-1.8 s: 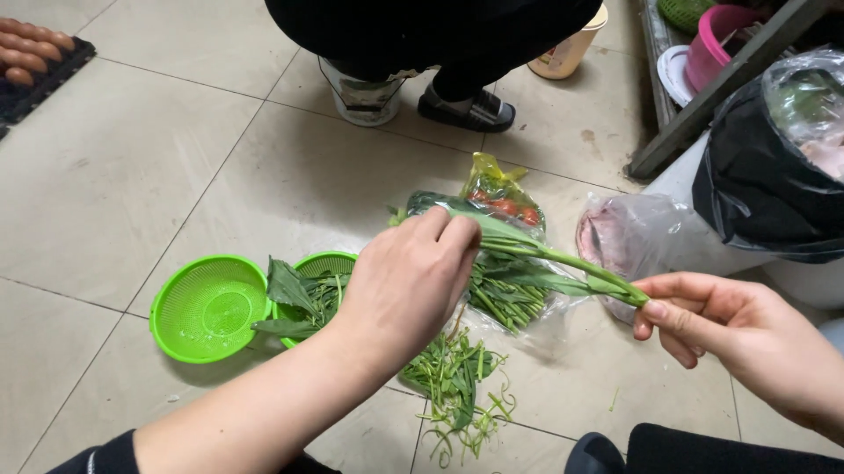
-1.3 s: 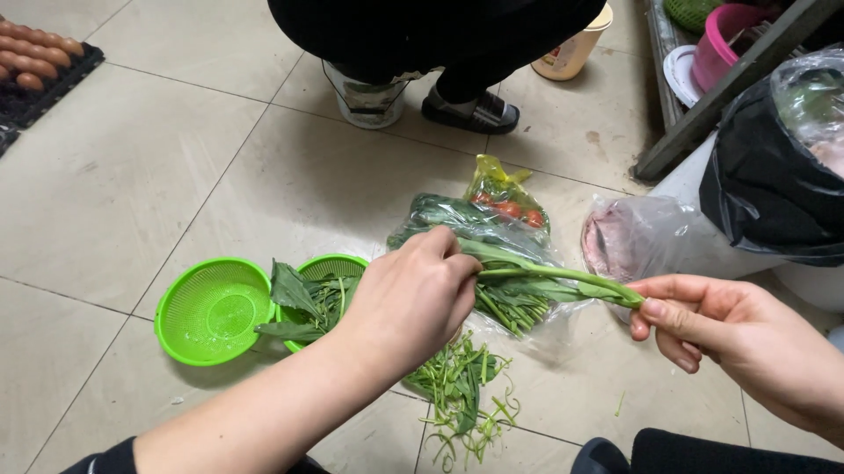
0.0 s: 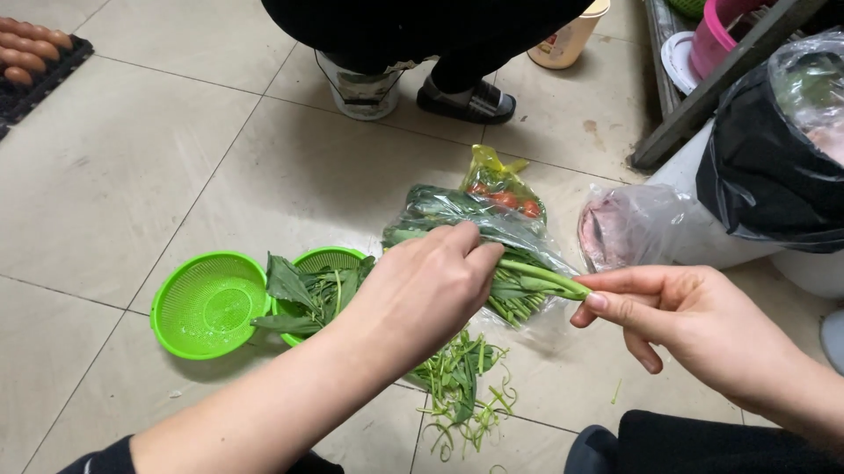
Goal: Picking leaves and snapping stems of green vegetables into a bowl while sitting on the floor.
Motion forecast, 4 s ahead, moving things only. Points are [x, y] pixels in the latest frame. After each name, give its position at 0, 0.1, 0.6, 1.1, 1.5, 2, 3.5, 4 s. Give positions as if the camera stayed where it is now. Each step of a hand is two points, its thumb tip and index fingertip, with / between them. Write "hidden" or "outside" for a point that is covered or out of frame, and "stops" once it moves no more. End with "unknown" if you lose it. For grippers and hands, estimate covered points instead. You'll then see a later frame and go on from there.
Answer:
thick green vegetable stalk: [525, 271] [528, 274] [546, 265] [548, 277] [544, 274] [536, 297] [541, 233] [521, 281]
left hand: [480, 266]/[478, 260] [483, 271]/[477, 271] [447, 211]/[458, 210] [337, 258]/[317, 227] [500, 267]/[500, 257] [509, 296]/[519, 272] [338, 262]/[322, 252] [499, 280]/[504, 255]
right hand: [604, 302]/[573, 295] [606, 308]/[574, 295] [608, 298]/[574, 283] [604, 299]/[582, 297] [584, 293]/[559, 289] [562, 310]/[522, 312] [574, 279]/[557, 263] [554, 297]/[536, 295]

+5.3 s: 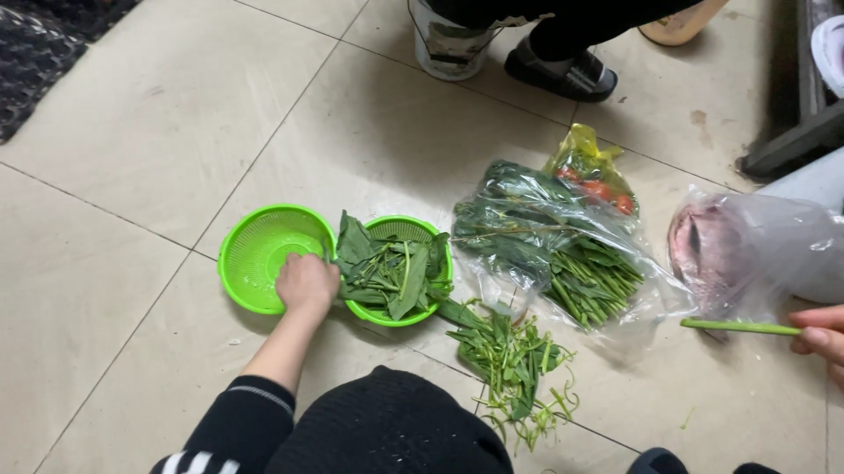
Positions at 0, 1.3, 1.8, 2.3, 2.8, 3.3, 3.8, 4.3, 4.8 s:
thick green vegetable stalk: [741, 327] [785, 406] [788, 401] [739, 316] [690, 257] [782, 353] [778, 345] [679, 283] [787, 365]
left hand: [327, 268]/[319, 281] [767, 430]/[749, 413] [778, 371]/[796, 386] [704, 258]/[702, 237] [693, 282]/[688, 241] [791, 376]/[811, 358] [811, 380]/[807, 366] [677, 289]/[691, 251] [758, 392]/[833, 370]
right hand: [810, 327]/[796, 316] [815, 440]/[801, 398] [830, 386]/[812, 351] [813, 394]/[796, 368] [782, 438]/[758, 380] [786, 359]/[741, 365] [796, 358]/[750, 356] [771, 390]/[738, 377] [791, 369]/[754, 375]

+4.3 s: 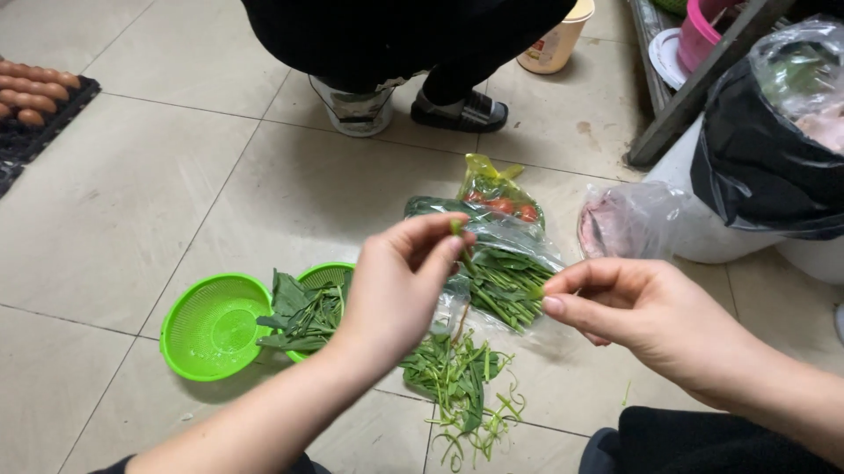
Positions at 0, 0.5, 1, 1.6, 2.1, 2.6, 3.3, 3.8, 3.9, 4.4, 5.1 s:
thick green vegetable stalk: [462, 245] [540, 285] [456, 231] [532, 278] [532, 282] [413, 247] hidden hidden hidden hidden hidden
left hand: [457, 249]/[467, 221] [505, 304]/[537, 275] [444, 227]/[454, 204] [504, 294]/[528, 269] [517, 299]/[535, 278] [403, 266]/[412, 245] [412, 441]/[394, 437] outside/[384, 404] [375, 468]/[371, 399] [379, 461]/[363, 410] [396, 445]/[377, 422]
right hand: [558, 311]/[544, 309] [562, 291]/[547, 304] [571, 293]/[552, 307] [557, 282]/[552, 308] [557, 283]/[554, 305] [563, 326]/[549, 340] [552, 409]/[561, 405] [516, 305]/[517, 307] [508, 299]/[511, 289] [498, 289]/[502, 290] [522, 282]/[526, 280]

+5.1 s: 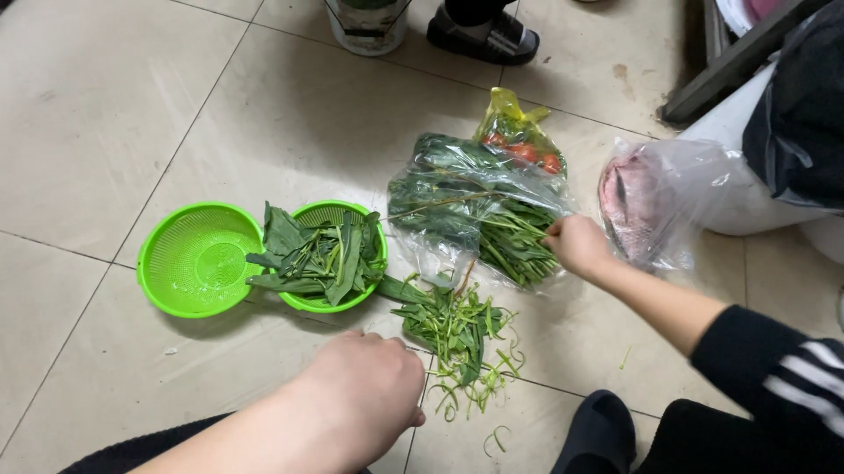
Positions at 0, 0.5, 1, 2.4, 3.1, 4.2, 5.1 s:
bunch of thin leafy green stalks: [527, 232] [592, 258] [584, 295] [561, 275] [564, 269] [559, 267] [551, 275]
left hand: [413, 419]/[392, 391] [442, 339]/[440, 339] [531, 325]/[526, 315] [525, 309]/[517, 299] [465, 278]/[472, 322] [432, 270]/[435, 273] [476, 298]/[481, 285]
right hand: [548, 243]/[551, 241] [684, 277]/[684, 277] [686, 319]/[670, 322] [641, 313]/[636, 351] [668, 297]/[647, 332] [659, 308]/[649, 341] [657, 319]/[628, 309]

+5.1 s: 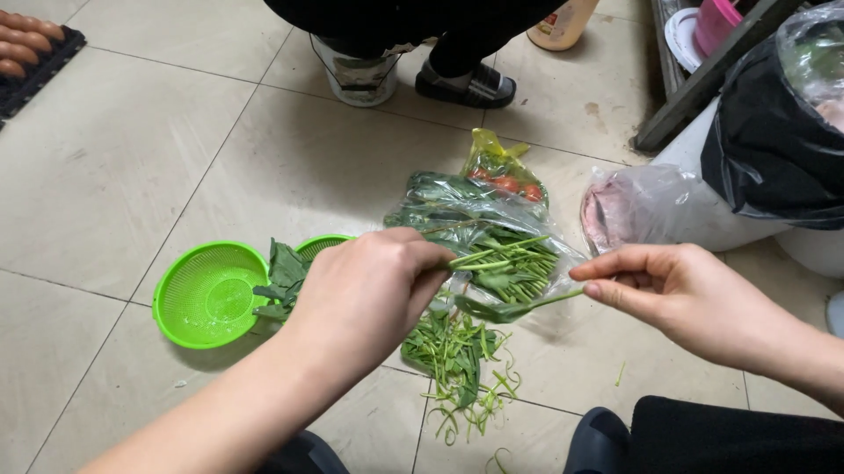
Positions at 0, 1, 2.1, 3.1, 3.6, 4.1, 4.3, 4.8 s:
bunch of thin leafy green stalks: [501, 261] [511, 267] [508, 233] [502, 236] [492, 237] [512, 246] [506, 244] [494, 241]
left hand: [435, 275]/[440, 267] [451, 285]/[459, 271] [390, 217]/[399, 227] [445, 266]/[446, 268] [423, 239]/[432, 241] [313, 225]/[312, 228] [401, 211]/[404, 218] [457, 239]/[470, 246]
right hand: [596, 294]/[575, 290] [578, 271]/[565, 278] [613, 239]/[600, 266] [615, 235]/[608, 273] [596, 253]/[588, 282] [602, 250]/[592, 285] [587, 250]/[585, 287] [584, 259]/[586, 290]

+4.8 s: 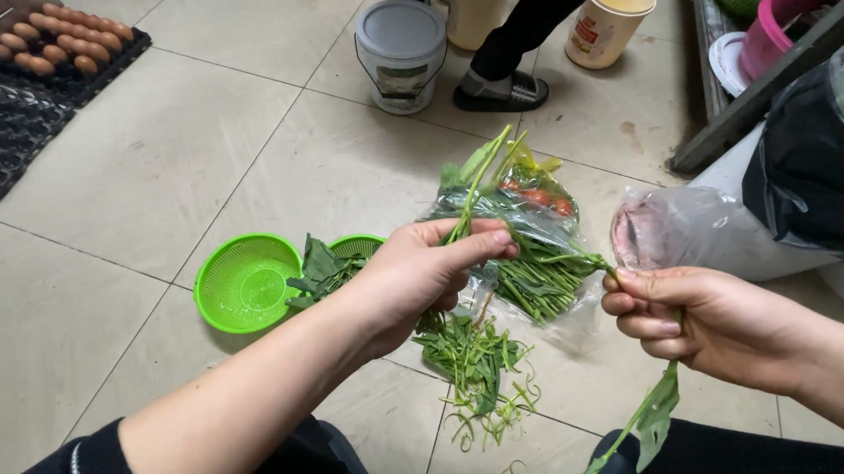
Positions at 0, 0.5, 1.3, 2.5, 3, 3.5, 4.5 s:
bunch of thin leafy green stalks: [534, 248] [536, 247] [516, 261] [553, 276] [551, 279] [558, 261] [545, 306]
left hand: [501, 241]/[511, 249] [505, 246]/[517, 248] [506, 264]/[540, 295] [505, 285]/[507, 289] [502, 268]/[508, 271] [503, 270]/[510, 279] [390, 247]/[376, 242]
right hand: [624, 273]/[625, 305] [621, 276]/[616, 307] [630, 265]/[614, 203] [646, 261]/[625, 249] [641, 272]/[617, 258] [648, 251]/[626, 248] [629, 280]/[598, 297]

